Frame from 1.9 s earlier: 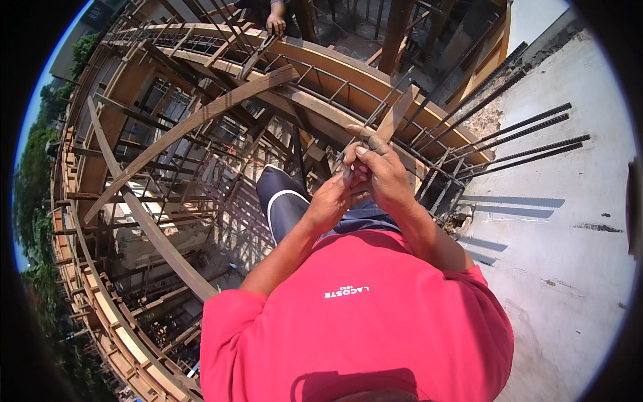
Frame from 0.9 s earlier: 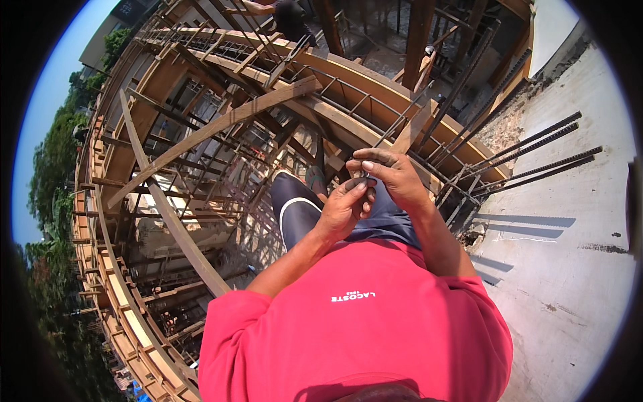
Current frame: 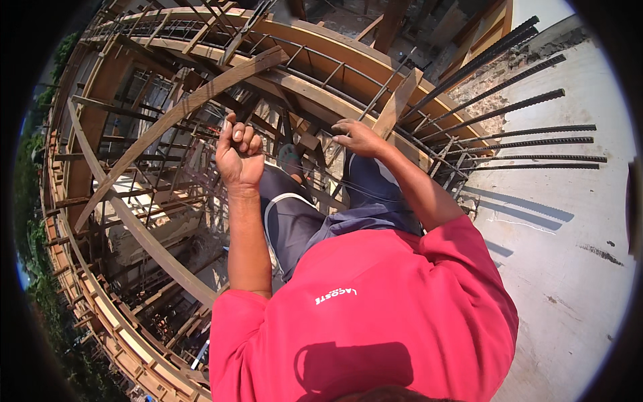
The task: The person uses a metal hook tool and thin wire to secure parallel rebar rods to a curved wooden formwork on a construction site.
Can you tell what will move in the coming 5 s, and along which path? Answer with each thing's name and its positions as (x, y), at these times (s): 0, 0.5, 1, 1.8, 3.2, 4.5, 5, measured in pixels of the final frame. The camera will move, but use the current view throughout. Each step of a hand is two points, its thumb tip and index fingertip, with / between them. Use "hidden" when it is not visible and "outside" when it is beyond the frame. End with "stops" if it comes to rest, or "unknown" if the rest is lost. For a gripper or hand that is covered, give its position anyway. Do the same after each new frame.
thin tie wire: (323, 176) (294, 157) (245, 151) (268, 202) (314, 229) (285, 217) (283, 227)
left hand: (225, 124)/(231, 115) (198, 126)/(200, 121) (105, 160)/(104, 160) (175, 253)/(178, 246) (298, 243)/(298, 233) (267, 218)/(260, 209) (251, 203)/(244, 194)
right hand: (334, 139)/(332, 127) (357, 175)/(353, 179) (380, 167)/(376, 174) (375, 188)/(373, 185) (337, 223)/(339, 219) (304, 223)/(305, 229) (320, 253)/(324, 250)

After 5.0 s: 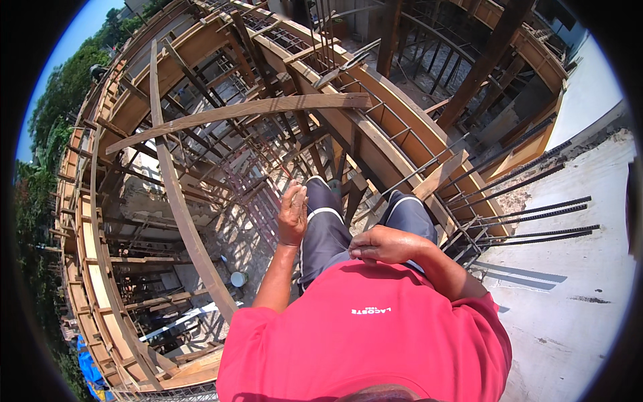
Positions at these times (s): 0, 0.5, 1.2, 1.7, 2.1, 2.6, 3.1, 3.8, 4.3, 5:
thin tie wire: (330, 227) (333, 195) (297, 201) (297, 203) (287, 207) (280, 248) (288, 247) (287, 257) (299, 230) (346, 225)
left hand: (306, 200)/(307, 189) (275, 181)/(271, 177) (231, 174)/(229, 172) (199, 198)/(194, 196) (181, 207)/(173, 204) (175, 213)/(171, 210) (172, 223)/(167, 220) (172, 240)/(169, 242) (187, 245)/(185, 247) (327, 239)/(331, 228)
right hand: (357, 255)/(357, 257) (407, 203)/(408, 205) (401, 211)/(404, 212) (416, 180)/(418, 181) (426, 197)/(421, 209) (399, 263)/(399, 266) (405, 258)/(407, 255) (416, 239)/(421, 236) (420, 188)/(425, 187) (364, 223)/(368, 220)

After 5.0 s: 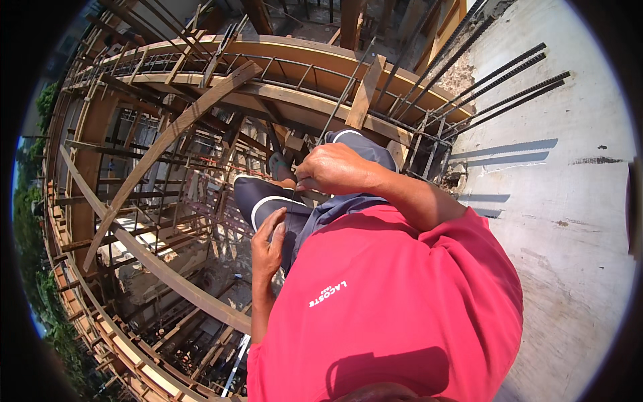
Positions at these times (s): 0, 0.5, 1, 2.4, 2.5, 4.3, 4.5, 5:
metal hook tool: (346, 90) (346, 90) (346, 90) (399, 38) (403, 35) (353, 77) (352, 78) (361, 75)
thin tie wire: (290, 200) (280, 169) (254, 135) (253, 87) (253, 85) (305, 77) (307, 77) (310, 75)
left hand: (282, 224)/(282, 210) (265, 193)/(271, 191) (251, 132)/(257, 132) (259, 86)/(261, 91) (258, 85)/(260, 90) (308, 75)/(313, 80) (311, 75)/(315, 80) (315, 73)/(319, 78)
right hand: (305, 189)/(308, 182) (297, 141)/(305, 145) (327, 128)/(324, 129) unknown

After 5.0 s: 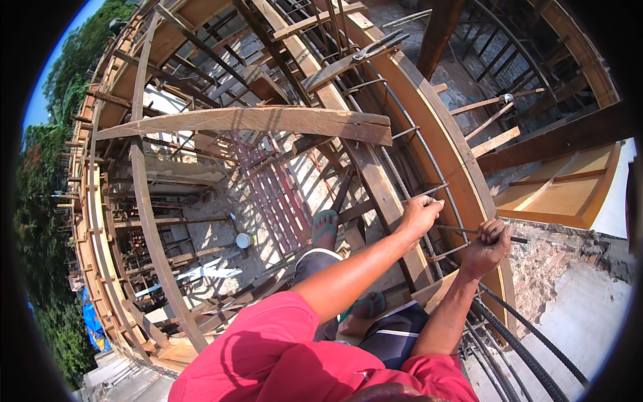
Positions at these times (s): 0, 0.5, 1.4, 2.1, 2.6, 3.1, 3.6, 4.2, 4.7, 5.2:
metal hook tool: (476, 232) (478, 231) (470, 223) (474, 221) (476, 228) (487, 263) (488, 269) (448, 183) (434, 178) (433, 174)
thin tie wire: (435, 198) (407, 161) (413, 179) (399, 176) (430, 198) (471, 245) (482, 256) (461, 198) (446, 188) (438, 195)
left hand: (442, 202)/(440, 210) (412, 178)/(411, 181) (420, 189)/(419, 194) (396, 171)/(397, 174) (431, 210)/(431, 212) (466, 257)/(471, 244) (466, 261)/(472, 253) (458, 211)/(457, 211) (447, 204)/(447, 205) (447, 192)/(444, 194)
right hand: (512, 227)/(494, 243) (512, 228)/(494, 242) (501, 218)/(483, 225) (495, 214)/(479, 221) (497, 219)/(481, 228) (543, 285)/(518, 289) (552, 304)/(524, 300) (478, 230)/(466, 226) (431, 216)/(435, 204) (430, 202)/(430, 199)

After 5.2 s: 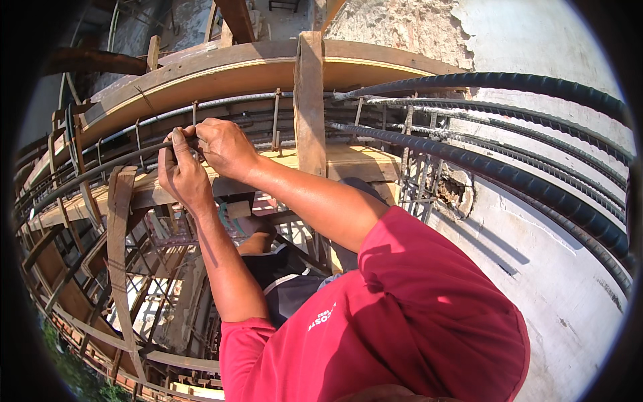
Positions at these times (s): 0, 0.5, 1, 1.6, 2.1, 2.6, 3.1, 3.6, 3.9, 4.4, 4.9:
metal hook tool: (156, 148) (156, 147) (160, 146) (154, 154) (148, 168) (153, 175) (148, 174) (136, 176) (135, 178) (130, 194) (142, 180)
thin tie wire: (189, 134) (194, 135) (169, 117) (179, 122) (172, 133) hidden hidden hidden hidden (147, 171) (163, 160)
left hand: (178, 132)/(186, 129) (180, 132)/(189, 128) (181, 132)/(189, 129) (185, 140)/(188, 134) (176, 148)/(184, 142) (174, 154)/(180, 148) (167, 157)/(173, 151) (156, 157)/(161, 155) (155, 159)/(161, 156) (145, 173)/(157, 167) (161, 163)/(166, 157)
right hand: (199, 141)/(198, 138) (204, 144)/(204, 136) (212, 146)/(203, 130) (218, 147)/(209, 133) (256, 120)/(257, 120) (256, 130)/(253, 130) (232, 130)/(231, 129) (212, 130)/(227, 124) (213, 131)/(229, 124) (218, 132)/(237, 121) (221, 126)/(241, 121)

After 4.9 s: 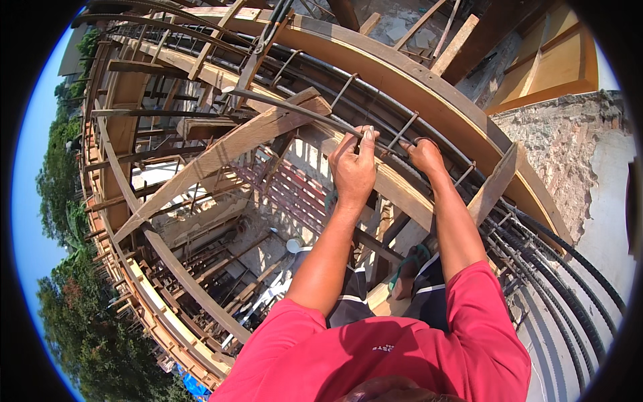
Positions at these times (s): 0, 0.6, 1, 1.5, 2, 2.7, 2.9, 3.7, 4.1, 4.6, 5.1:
metal hook tool: (337, 125) (382, 115) (371, 105) (332, 116) (330, 115) (320, 118) (322, 115) (308, 116) (313, 115) (326, 111) (313, 107)
thin tie wire: (371, 131) (391, 126) (383, 126) hidden hidden hidden hidden hidden hidden hidden hidden
left hand: (370, 131)/(373, 131) (388, 131)/(386, 130) (381, 128)/(381, 129) (361, 120)/(365, 120) (358, 120)/(362, 121) (351, 123)/(356, 125) (351, 117)/(354, 118) (339, 116)/(347, 118) (341, 116)/(346, 117) (359, 113)/(359, 113) (342, 116)/(353, 119)
right hand: (401, 140)/(414, 149) (412, 135)/(420, 148) (409, 138)/(418, 149) (392, 138)/(402, 147) (392, 133)/(402, 146) (393, 133)/(407, 151) (386, 127)/(393, 138) (392, 136)/(399, 139) (382, 124)/(389, 136) (384, 127)/(388, 132) (406, 135)/(412, 148)

